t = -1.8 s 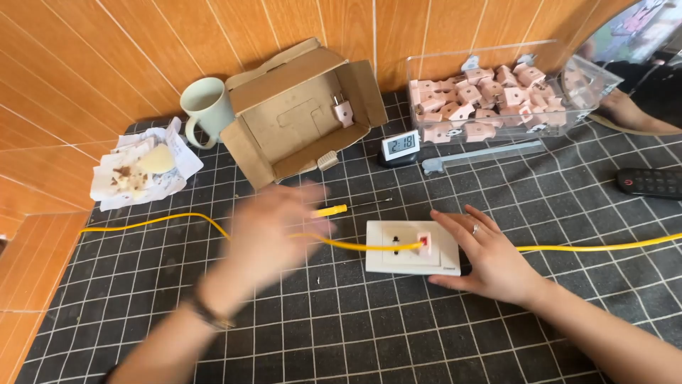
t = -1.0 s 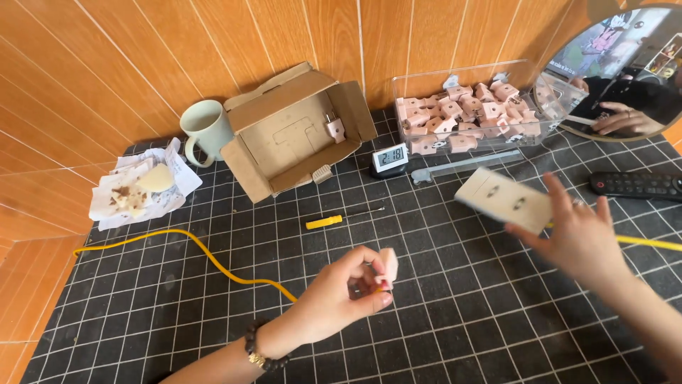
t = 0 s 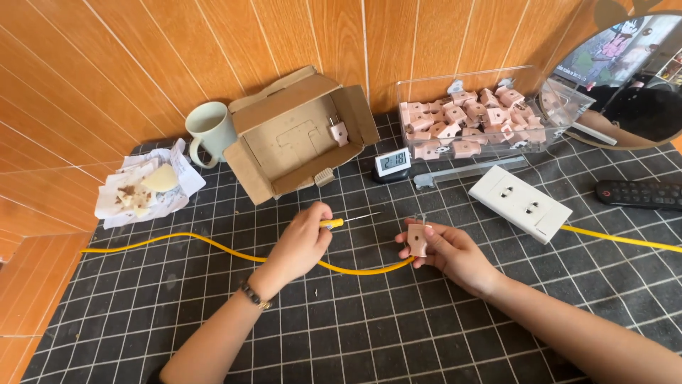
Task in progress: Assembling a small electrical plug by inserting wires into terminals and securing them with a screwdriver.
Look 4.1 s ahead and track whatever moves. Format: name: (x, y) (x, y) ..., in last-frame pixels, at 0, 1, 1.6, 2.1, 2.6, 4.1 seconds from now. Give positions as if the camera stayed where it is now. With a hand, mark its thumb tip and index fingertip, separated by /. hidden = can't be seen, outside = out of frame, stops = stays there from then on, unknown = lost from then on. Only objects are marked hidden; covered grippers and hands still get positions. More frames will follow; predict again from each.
yellow-handled screwdriver: (337, 222) (369, 248) (364, 248) (359, 247) stops
yellow cable with stripped end: (243, 255) (252, 244) stops
left hand: (325, 232)/(332, 219) (367, 263)/(368, 244) (356, 256)/(364, 241) (350, 248)/(355, 227) (358, 256)/(357, 217) (354, 252)/(363, 223)
right hand: (424, 226)/(404, 221) (432, 228)/(408, 214) (424, 241)/(413, 220) (422, 245)/(414, 225) stops

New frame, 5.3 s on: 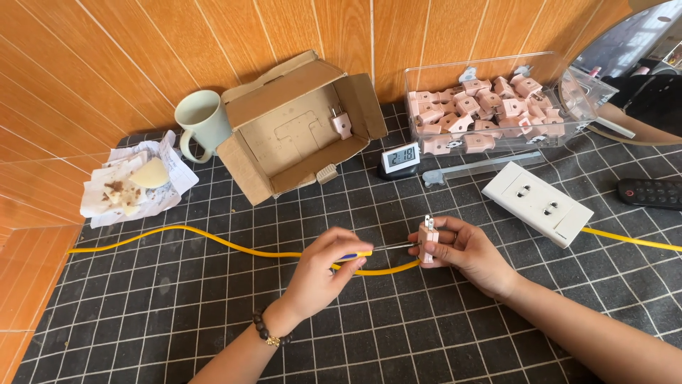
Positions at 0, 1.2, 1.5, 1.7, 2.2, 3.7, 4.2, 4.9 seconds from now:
yellow-handled screwdriver: (364, 252) (354, 242) (368, 280) (379, 294) (389, 293) (377, 276) (376, 276) (385, 285)
yellow cable with stripped end: (246, 250) (246, 250) (246, 250) (245, 250) (245, 254) (238, 262) (236, 263) (247, 261)
pink plug shell half: (432, 243) (438, 237) (439, 236) (442, 240) (441, 244) (474, 225) stops
pink plug shell half: (425, 243) (413, 229) (414, 227) (415, 229) (417, 233) (438, 209) stops
metal plug pin: hidden (426, 221) (428, 221) (429, 223) (430, 228) (387, 214) (387, 213) (406, 220)
metal plug pin: hidden hidden hidden hidden hidden (383, 212) (383, 211) (401, 219)
left hand: (362, 259)/(372, 244) (352, 247)/(357, 231) (378, 278)/(371, 260) (380, 276)/(378, 268) (391, 293)/(389, 269) (378, 280)/(374, 270) (378, 280)/(375, 270) (387, 284)/(386, 274)
right hand: (424, 245)/(418, 226) (434, 238)/(432, 228) (436, 236)/(430, 224) (443, 229)/(431, 224) (439, 229)/(419, 221) unknown

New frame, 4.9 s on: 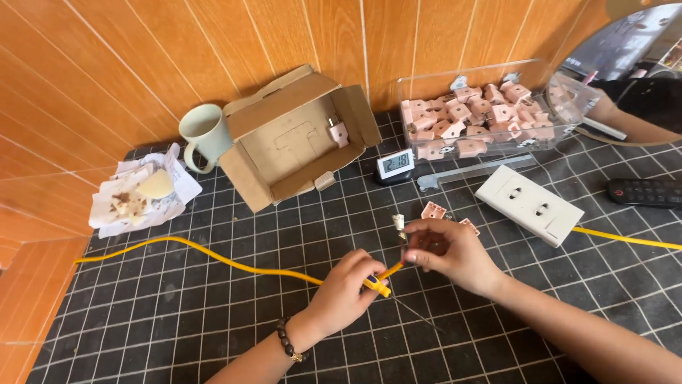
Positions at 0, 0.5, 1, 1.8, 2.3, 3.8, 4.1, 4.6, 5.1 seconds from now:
yellow-handled screwdriver: (383, 289) (362, 265) (354, 252) (357, 252) (355, 254) (354, 252) (351, 249) (370, 293) (369, 296)
metal plug pin: (401, 225) (407, 221) (413, 217) (411, 220) (415, 229) (411, 226) (410, 226) (406, 227) (374, 232)
metal plug pin: (396, 224) hidden hidden hidden hidden (417, 240) (417, 237) (415, 235) (402, 227)
left hand: (384, 288)/(383, 278) (368, 272)/(369, 240) (357, 261)/(354, 245) (355, 262)/(358, 246) (346, 257)/(359, 250) (348, 260)/(359, 253) (345, 257)/(355, 248) (374, 281)/(365, 279) (374, 282)/(366, 279)
right hand: (409, 255)/(404, 234) (417, 241)/(413, 235) (422, 235)/(416, 214) (423, 233)/(415, 234) (419, 241)/(415, 237) (423, 231)/(417, 231) (423, 230)/(417, 230) (425, 230)/(420, 231) (413, 251)/(403, 246)

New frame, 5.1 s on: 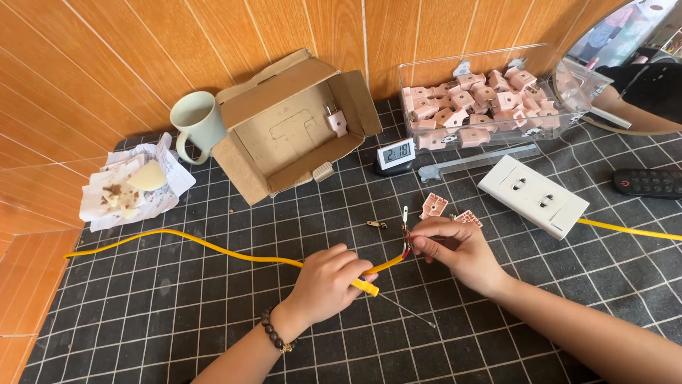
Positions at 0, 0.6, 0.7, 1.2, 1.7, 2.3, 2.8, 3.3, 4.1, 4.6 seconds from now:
yellow-handled screwdriver: (371, 289) (368, 287) (368, 286) (369, 289) (372, 299) (347, 246) (349, 248) (353, 253) (344, 237) (369, 290)
metal plug pin: (405, 219) (405, 220) (405, 220) (407, 217) (417, 227) (419, 232) stops
left hand: (376, 275)/(367, 272) (375, 275)/(366, 271) (374, 274)/(365, 271) (378, 278)/(366, 275) (380, 288)/(374, 275) (341, 249)/(352, 238) (342, 253)/(356, 247) (353, 263)/(359, 240) (340, 239)/(342, 236) (372, 282)/(371, 273)
right hand: (416, 243)/(406, 238) (416, 243)/(413, 250) (416, 242)/(413, 250) (421, 241)/(413, 247) (421, 237)/(411, 231) (422, 228)/(415, 233) (419, 231)/(414, 238) (422, 233)/(419, 237) (424, 225)/(419, 227) (425, 226)/(421, 229)

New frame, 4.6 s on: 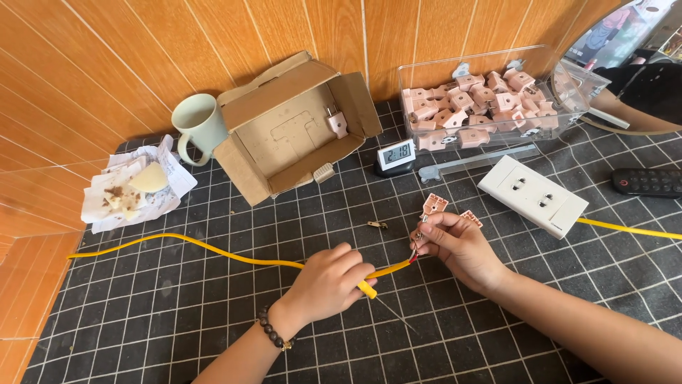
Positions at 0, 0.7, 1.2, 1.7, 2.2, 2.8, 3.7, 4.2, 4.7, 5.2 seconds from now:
yellow-handled screwdriver: (369, 290) (338, 244) (367, 312) (363, 297) (345, 284) (358, 297) (361, 299) (363, 302) (349, 249) (365, 261)
yellow cable with stripped end: (244, 259) (209, 237) stops
pink plug shell half: (470, 219) (470, 219) (470, 219) (459, 223) (409, 253) (394, 274) (396, 281) (395, 283) (416, 247) (431, 229)
metal plug pin: (419, 233) (416, 231) (397, 305) (389, 283) (379, 263) (386, 273) (390, 279) (389, 280) (404, 239) (415, 223)
left hand: (371, 282)/(370, 273) (339, 245)/(334, 237) (378, 290)/(393, 283) (374, 277)/(378, 276) (366, 266)/(369, 260) (375, 275)/(378, 268) (372, 273)/(377, 273) (367, 273)/(377, 272) (369, 266)/(352, 238) (361, 268)/(365, 253)
right hand: (424, 226)/(419, 229) (424, 228)/(420, 225) (394, 298)/(385, 295) (446, 234)/(479, 215) (413, 261)/(407, 257) (394, 290)/(391, 281) (389, 295)/(386, 299) (388, 290)/(390, 300) (406, 258)/(399, 245) (422, 237)/(415, 221)

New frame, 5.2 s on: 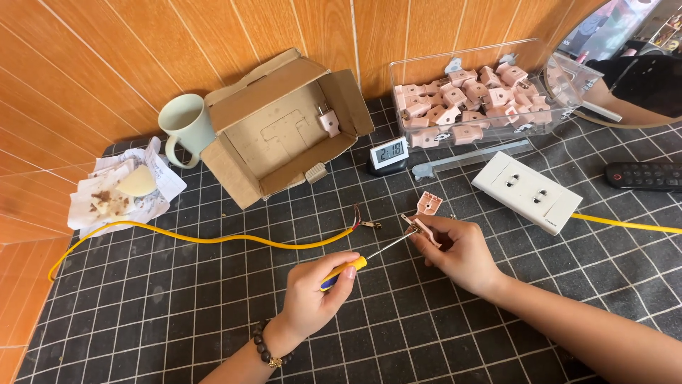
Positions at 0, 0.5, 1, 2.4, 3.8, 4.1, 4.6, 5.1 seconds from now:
yellow-handled screwdriver: (358, 263) (361, 257) (358, 261) (368, 300) stops
pink plug shell half: (424, 230) (427, 227) (423, 232) (416, 231) (411, 247) (414, 263) (403, 253) (391, 276)
metal plug pin: (371, 224) (371, 224) (371, 224) (371, 224) hidden (367, 272) (378, 265) (380, 275)
metal plug pin: (409, 223) (413, 220) (410, 222) (416, 221) (404, 230) (405, 245) (394, 239) (382, 264)
left hand: (354, 272)/(358, 256) (355, 268)/(364, 254) (357, 270)/(359, 254) (392, 312)/(394, 285) (359, 265)/(361, 249) (371, 282)/(380, 255) (363, 273)/(373, 261) (368, 275)/(376, 270)
right hand: (416, 237)/(409, 221) (419, 238)/(414, 217) (417, 239)/(414, 218) (412, 233)/(408, 241) (410, 238)/(392, 251) (413, 253)/(395, 269) (399, 252)/(395, 264) (391, 268)/(384, 284)

